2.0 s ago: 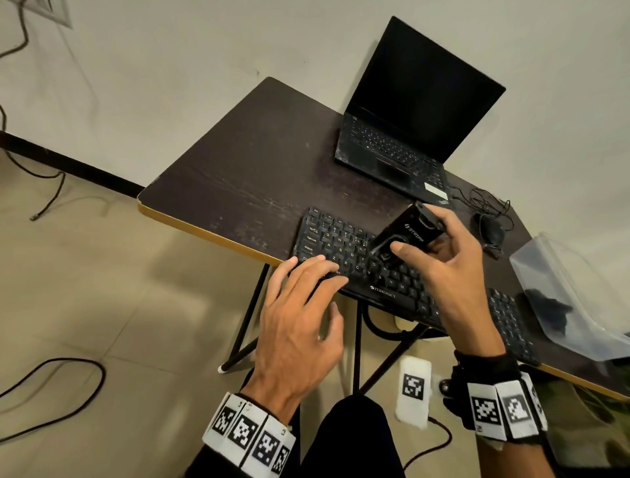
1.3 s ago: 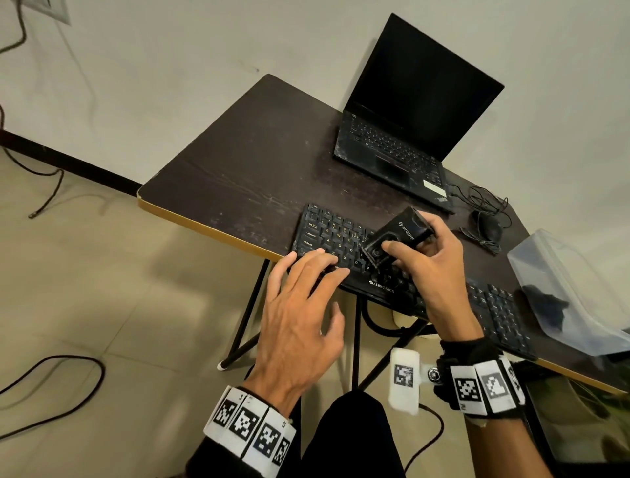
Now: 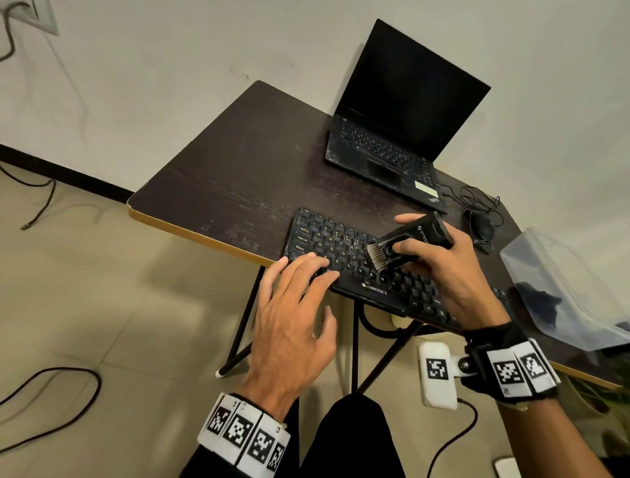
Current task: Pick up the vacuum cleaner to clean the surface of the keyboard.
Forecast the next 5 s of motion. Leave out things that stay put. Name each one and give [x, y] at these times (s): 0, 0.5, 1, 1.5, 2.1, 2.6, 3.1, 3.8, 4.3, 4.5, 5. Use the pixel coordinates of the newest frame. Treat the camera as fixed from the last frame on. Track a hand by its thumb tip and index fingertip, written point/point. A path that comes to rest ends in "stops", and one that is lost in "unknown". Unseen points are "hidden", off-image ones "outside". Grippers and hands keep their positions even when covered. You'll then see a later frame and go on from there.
black handheld cleaning brush: [409, 242] [382, 231] [366, 234] [364, 238] [358, 220] [343, 225] [330, 223] [315, 195] [325, 186] [324, 180] [361, 218]
left hand: [327, 311]/[335, 276] [327, 294]/[317, 262] [330, 287]/[316, 263] [330, 286]/[306, 254] [326, 284]/[303, 270] stops
right hand: [395, 247]/[395, 221] [368, 244]/[366, 221] [365, 252]/[353, 235] [360, 256]/[346, 240] [354, 240]/[341, 224] [339, 241]/[326, 226] [328, 239]/[314, 224] [316, 216]/[298, 204] [320, 208]/[307, 192] [319, 200]/[305, 187] [353, 233]/[344, 218]

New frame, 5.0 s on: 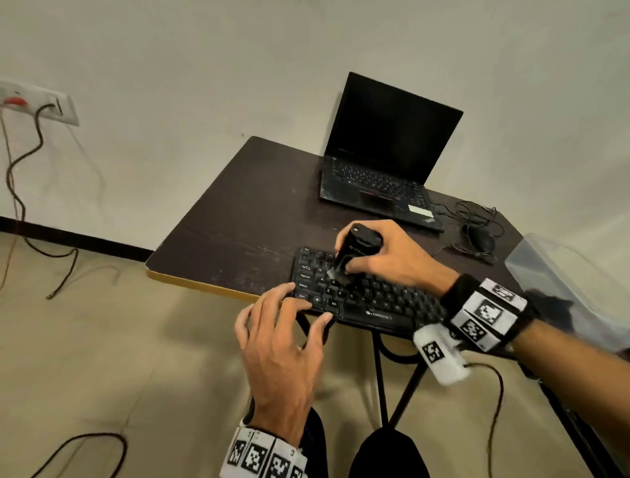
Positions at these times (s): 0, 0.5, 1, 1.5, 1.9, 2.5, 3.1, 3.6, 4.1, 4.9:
black handheld cleaning brush: [355, 250] [367, 269] [368, 262] [351, 263] [361, 266] [374, 262] [382, 264] [399, 342] [412, 282] [377, 309]
right hand: [350, 266]/[340, 252] [362, 283]/[350, 269] [360, 274]/[348, 259] [344, 279]/[330, 262] [352, 281]/[338, 264] [370, 280]/[358, 265] [378, 280]/[364, 266] [391, 352]/[373, 333] [399, 293]/[392, 276] [367, 325]/[354, 307]

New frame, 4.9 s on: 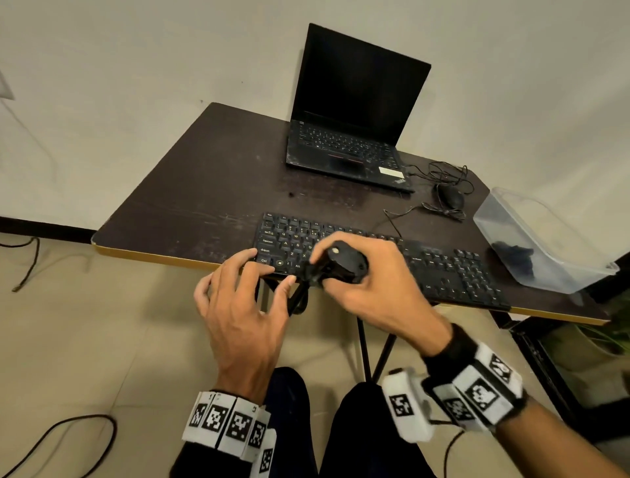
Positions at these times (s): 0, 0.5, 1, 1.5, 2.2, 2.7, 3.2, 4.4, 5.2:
black handheld cleaning brush: [337, 265] [368, 275] [407, 285] [379, 266] [391, 243] [356, 221] [383, 211] [350, 202] [429, 223]
right hand: [328, 283]/[313, 265] [358, 288]/[342, 274] [395, 294]/[385, 276] [367, 280]/[360, 260] [386, 259]/[371, 246] [355, 240]/[340, 229] [374, 229]/[364, 212] [345, 223]/[333, 208] [425, 242]/[414, 229]

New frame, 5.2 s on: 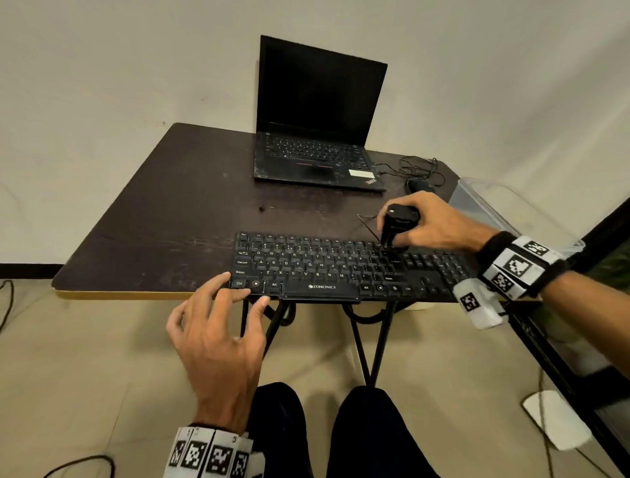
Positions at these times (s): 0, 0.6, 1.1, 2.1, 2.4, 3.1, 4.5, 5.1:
black handheld cleaning brush: [397, 224] [314, 228] [328, 240] [250, 253] [268, 254] [232, 235] [427, 265] [459, 267]
left hand: [263, 301]/[248, 297] [264, 300]/[249, 297] [265, 302]/[248, 295] [265, 302]/[215, 286] [264, 300]/[206, 288] [265, 299]/[208, 286] [272, 301]/[222, 281] [275, 302]/[241, 284]
right hand: [396, 243]/[383, 231] [318, 246]/[302, 237] [326, 261]/[311, 248] [249, 275]/[229, 266] [278, 275]/[253, 266] [235, 252]/[214, 245] [417, 281]/[411, 264] [448, 280]/[446, 262]

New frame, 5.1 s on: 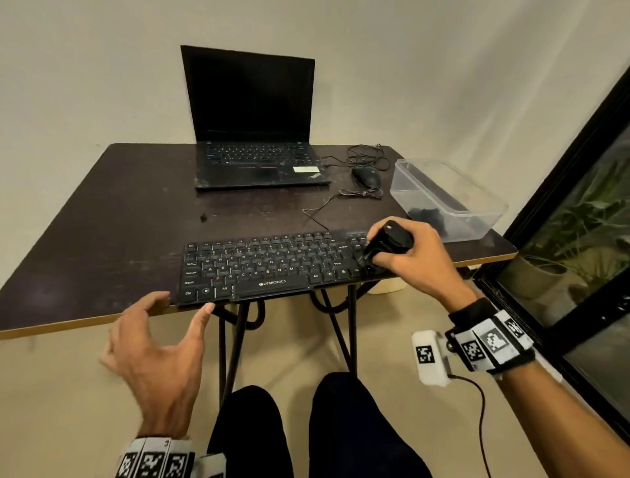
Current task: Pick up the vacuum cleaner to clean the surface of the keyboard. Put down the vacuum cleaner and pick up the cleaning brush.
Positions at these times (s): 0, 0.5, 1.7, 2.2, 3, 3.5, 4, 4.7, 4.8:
black handheld cleaning brush: [386, 244] [364, 220] [404, 236] [427, 219] hidden hidden [374, 207] stops
right hand: [379, 258]/[373, 242] [358, 231]/[352, 216] [398, 247]/[392, 233] [416, 219]/[415, 212] unknown

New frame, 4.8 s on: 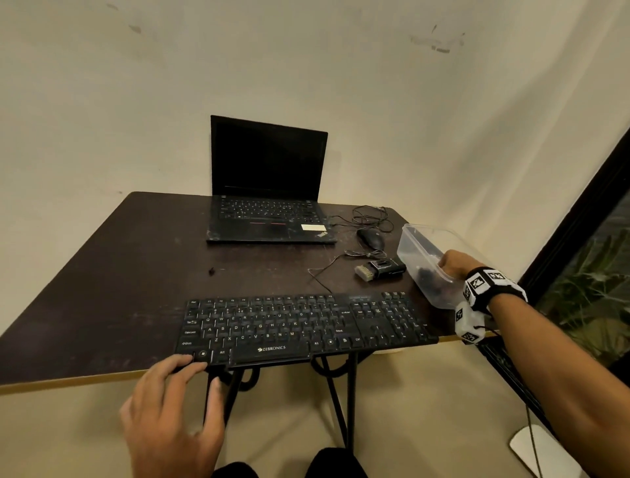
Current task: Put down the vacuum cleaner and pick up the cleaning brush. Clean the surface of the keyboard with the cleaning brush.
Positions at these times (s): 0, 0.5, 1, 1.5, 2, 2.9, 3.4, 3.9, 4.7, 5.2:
small black cloth: [429, 277] [380, 284] [274, 350] [240, 385] [258, 363] [206, 365] [190, 366] [161, 349] [148, 341] [168, 317]
left hand: [217, 381]/[205, 369] [213, 385]/[201, 367] [200, 375]/[176, 358] [193, 370]/[175, 359] [195, 371]/[175, 360] [191, 370]/[167, 356] [186, 379]/[160, 358] [191, 373]/[148, 360] [196, 370]/[146, 366] [202, 371]/[158, 369]
right hand: [435, 272]/[442, 276] [390, 294]/[388, 298] [282, 352]/[287, 335] [249, 381]/[254, 380] [260, 351]/[266, 346] [216, 366]/[213, 349] [197, 360]/[201, 351] [169, 346]/[171, 341] [161, 355]/[157, 352] [183, 326]/[176, 317]

